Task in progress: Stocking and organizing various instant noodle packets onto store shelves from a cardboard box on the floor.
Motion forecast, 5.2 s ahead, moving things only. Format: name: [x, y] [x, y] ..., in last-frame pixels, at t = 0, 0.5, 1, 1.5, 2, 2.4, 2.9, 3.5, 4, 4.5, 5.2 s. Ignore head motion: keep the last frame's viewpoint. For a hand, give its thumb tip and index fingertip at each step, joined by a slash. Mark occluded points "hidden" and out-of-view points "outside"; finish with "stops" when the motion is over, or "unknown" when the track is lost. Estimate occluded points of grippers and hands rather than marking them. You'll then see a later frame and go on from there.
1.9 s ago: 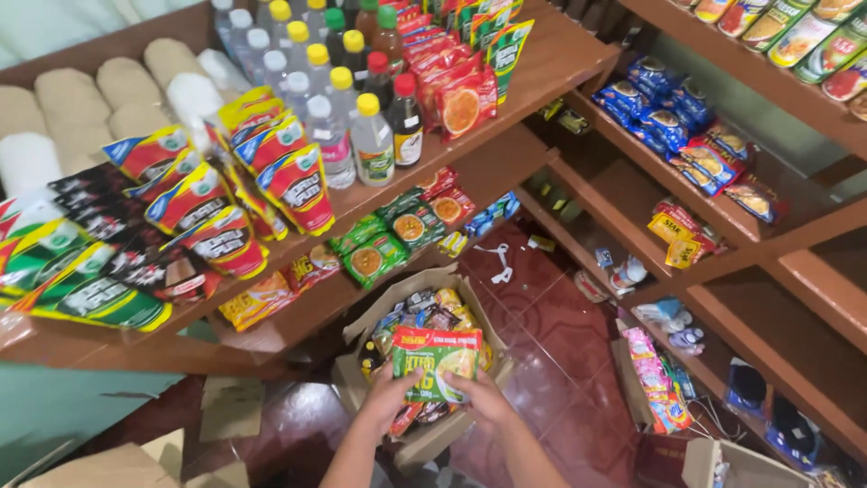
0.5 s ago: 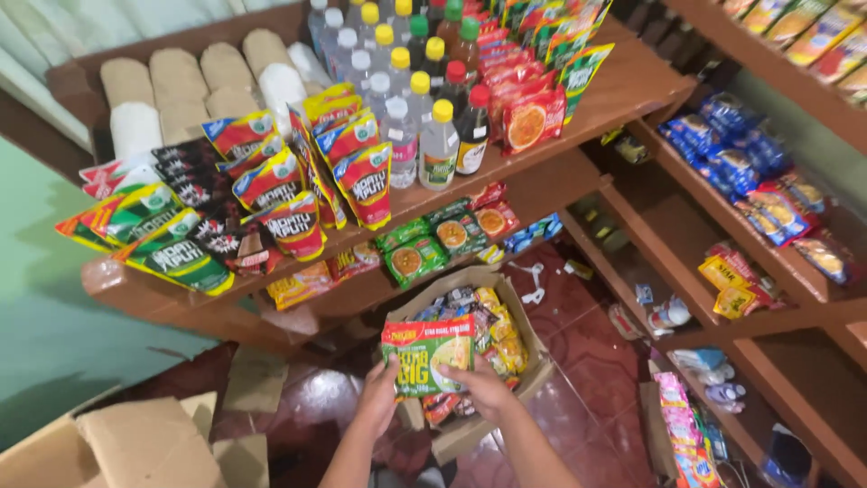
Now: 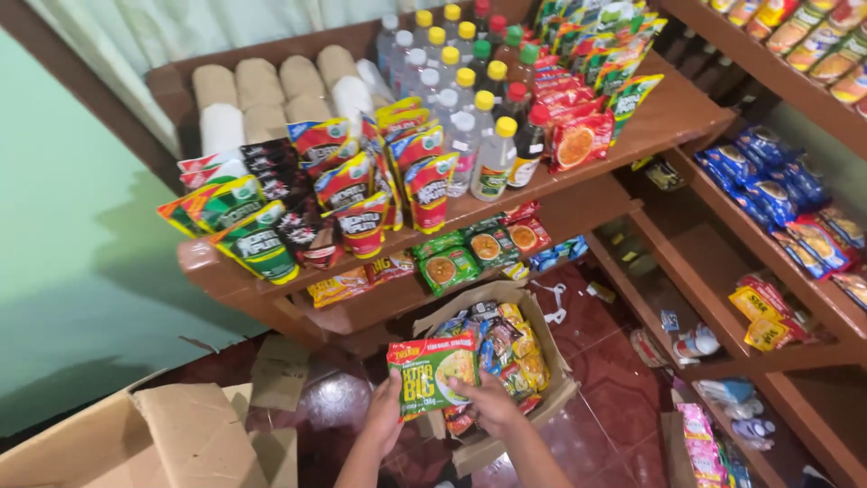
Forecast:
green Xtra Big noodle packet: [433, 374] [408, 384] [398, 379] [387, 387] [381, 364] [375, 366] [370, 362] [359, 332] [358, 328] [357, 326] [356, 317]
left hand: [397, 370]/[416, 371] [393, 404]/[391, 392] [388, 405]/[380, 388] [379, 417]/[369, 401] [381, 402]/[368, 386] [369, 403]/[357, 388] [362, 378]/[345, 368] [354, 352]/[336, 350] [363, 354]/[352, 342] [357, 352]/[352, 341] [362, 346]/[350, 332]
right hand: [451, 379]/[453, 374] [422, 395]/[425, 384] [416, 393]/[419, 374] [411, 394]/[409, 388] [413, 391]/[412, 378] [400, 388]/[404, 374] [393, 366]/[400, 352] [381, 343]/[386, 324] [378, 351]/[380, 321] [375, 347]/[377, 322] [375, 336]/[378, 311]

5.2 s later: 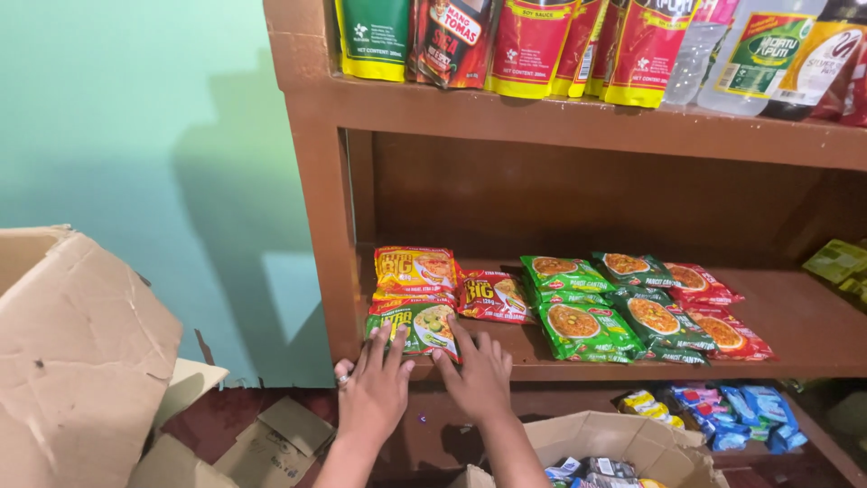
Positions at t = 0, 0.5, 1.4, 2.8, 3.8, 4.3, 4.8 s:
green Xtra Big noodle packet: [413, 328] [410, 346] [410, 346] [410, 346] [419, 345] [469, 372] [513, 353]
yellow Xtra Big noodle packet: hidden hidden outside outside [534, 387] [544, 336] [584, 320]
left hand: [408, 364]/[399, 328] outside/[548, 463] outside outside [445, 398]/[440, 358] [477, 409]/[487, 399] [522, 388]/[519, 364]
right hand: [435, 355]/[453, 318] [553, 459]/[547, 431] outside outside [576, 415]/[563, 404] [589, 360]/[571, 347] [622, 351]/[599, 335]

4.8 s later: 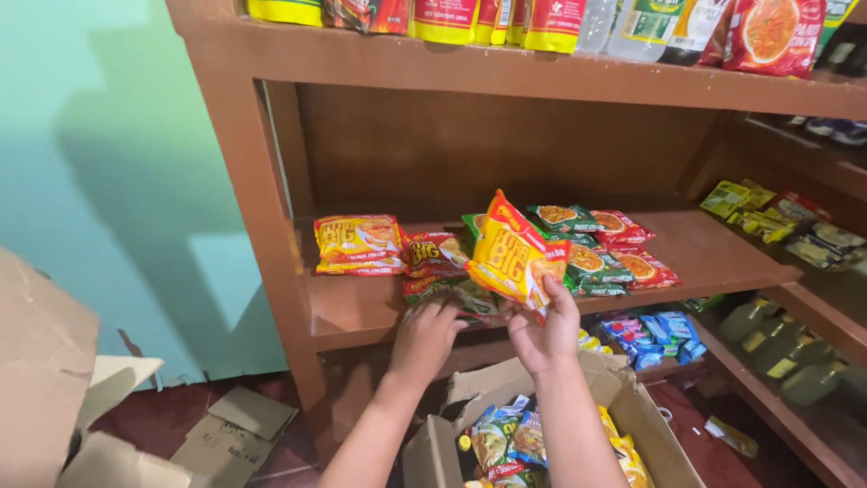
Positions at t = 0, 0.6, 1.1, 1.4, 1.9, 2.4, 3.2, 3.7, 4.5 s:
yellow Xtra Big noodle packet: [516, 258] [541, 272] [386, 293] [355, 299] [356, 293] [366, 299] stops
blue Xtra Big noodle packet: hidden hidden hidden hidden hidden hidden hidden outside [540, 479]
left hand: [464, 325]/[459, 303] [458, 318]/[460, 295] [373, 328]/[359, 296] [354, 333]/[343, 302] [338, 357]/[333, 313] [500, 451]/[499, 419] outside [517, 466]/[509, 444] [521, 445]/[519, 446]
right hand: [548, 277]/[528, 266] [577, 292]/[560, 279] [412, 300]/[414, 284] [382, 339]/[387, 292] [380, 358]/[377, 300] [567, 433]/[569, 422] outside outside [577, 467]/[558, 463]

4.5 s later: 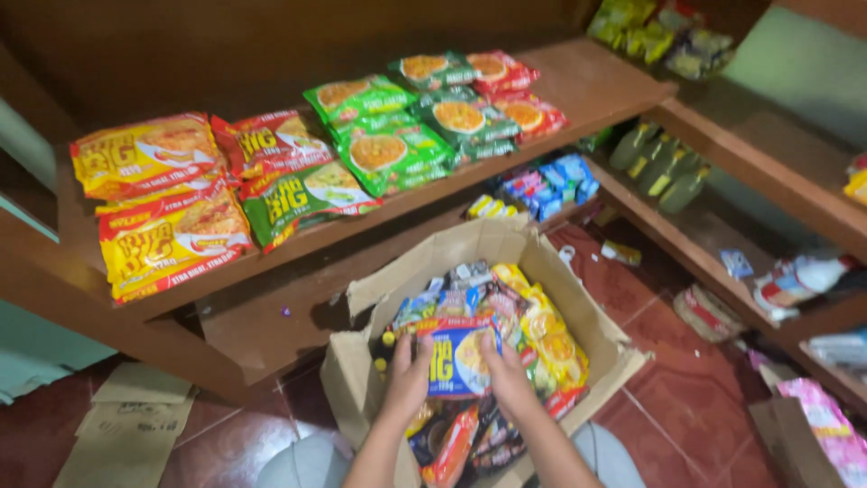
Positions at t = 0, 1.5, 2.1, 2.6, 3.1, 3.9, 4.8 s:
yellow Xtra Big noodle packet: [454, 445] [454, 445] [454, 445] [454, 445] [454, 445] [441, 414] [451, 354]
blue Xtra Big noodle packet: [454, 358] [454, 338] [487, 346] [475, 339] [448, 331] [415, 363] hidden
left hand: [428, 337]/[429, 335] [406, 330]/[406, 332] [424, 347]/[418, 346] [443, 349]/[452, 354] [417, 331]/[405, 345] [460, 410]/[436, 399] [420, 336]/[425, 340]
right hand: [485, 339]/[468, 338] [507, 324]/[496, 337] [537, 317]/[518, 324] [534, 317]/[503, 324] [471, 343]/[469, 351] [463, 350]/[466, 356] [477, 349]/[467, 335]

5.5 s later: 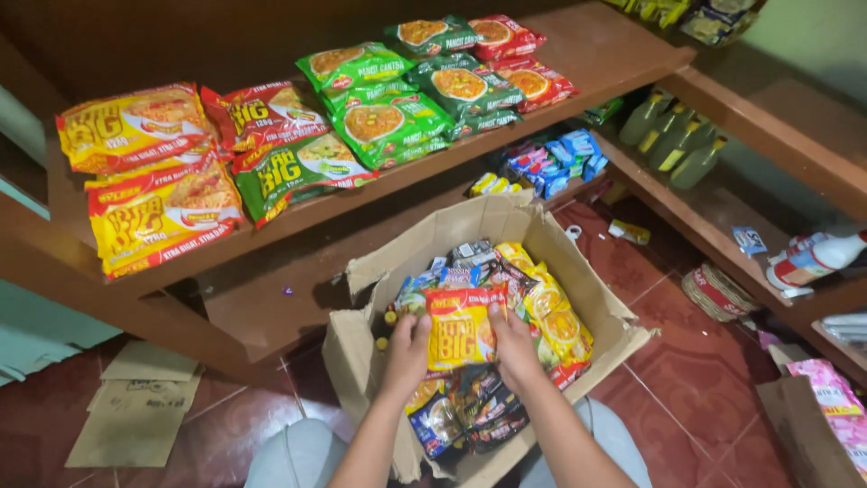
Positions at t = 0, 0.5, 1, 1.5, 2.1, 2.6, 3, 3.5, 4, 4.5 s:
yellow Xtra Big noodle packet: [463, 328] [461, 320] [467, 316] [459, 307] [458, 307] [454, 309] [453, 312] [454, 316] [416, 303] [174, 177]
left hand: [425, 315]/[430, 324] [415, 310]/[414, 314] [426, 303]/[437, 308] [417, 296]/[424, 302] [410, 294]/[420, 303] [405, 293]/[415, 300] [401, 294]/[417, 294] [411, 297]/[430, 300] [354, 290]/[374, 299] [25, 180]/outside
right hand: [496, 304]/[479, 304] [508, 299]/[483, 306] [512, 287]/[485, 293] [504, 287]/[481, 298] [506, 290]/[492, 301] [499, 293]/[492, 311] [498, 293]/[487, 309] [494, 294]/[487, 311] [466, 275]/[467, 299] [234, 163]/[248, 172]

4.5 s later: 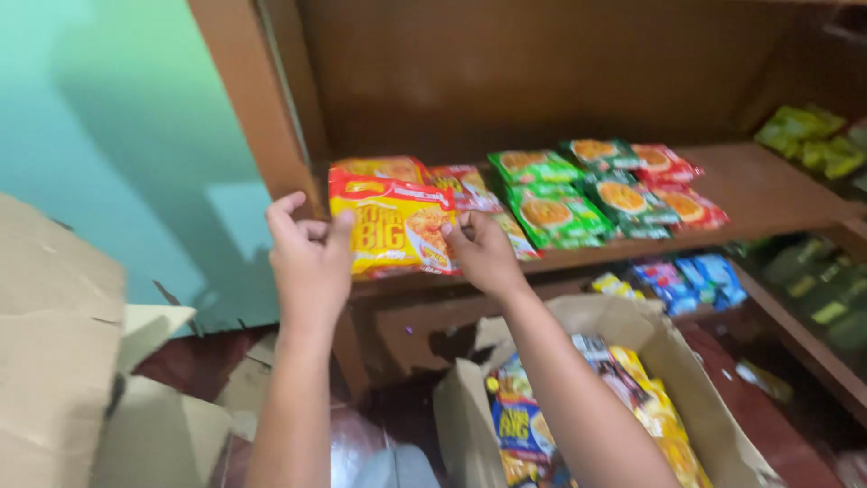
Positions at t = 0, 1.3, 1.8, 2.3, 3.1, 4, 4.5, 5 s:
yellow Xtra Big noodle packet: [394, 225] [377, 237] stops
blue Xtra Big noodle packet: [523, 427] [551, 427] [543, 426] [551, 429] [585, 402] [634, 413] [611, 413] [604, 409]
left hand: [345, 214]/[304, 200] [553, 422]/[540, 395] [532, 439]/[518, 403] [551, 449]/[532, 415] [533, 398]/[525, 392] [545, 408]/[536, 405] [570, 396]/[563, 410] [565, 392]/[564, 395]
right hand: [445, 226]/[450, 234] [571, 422]/[577, 420] [581, 437]/[594, 440] [584, 439]/[585, 445] [632, 411]/[633, 413] [645, 438]/[686, 435] [633, 434]/[639, 402] [641, 432]/[638, 401]

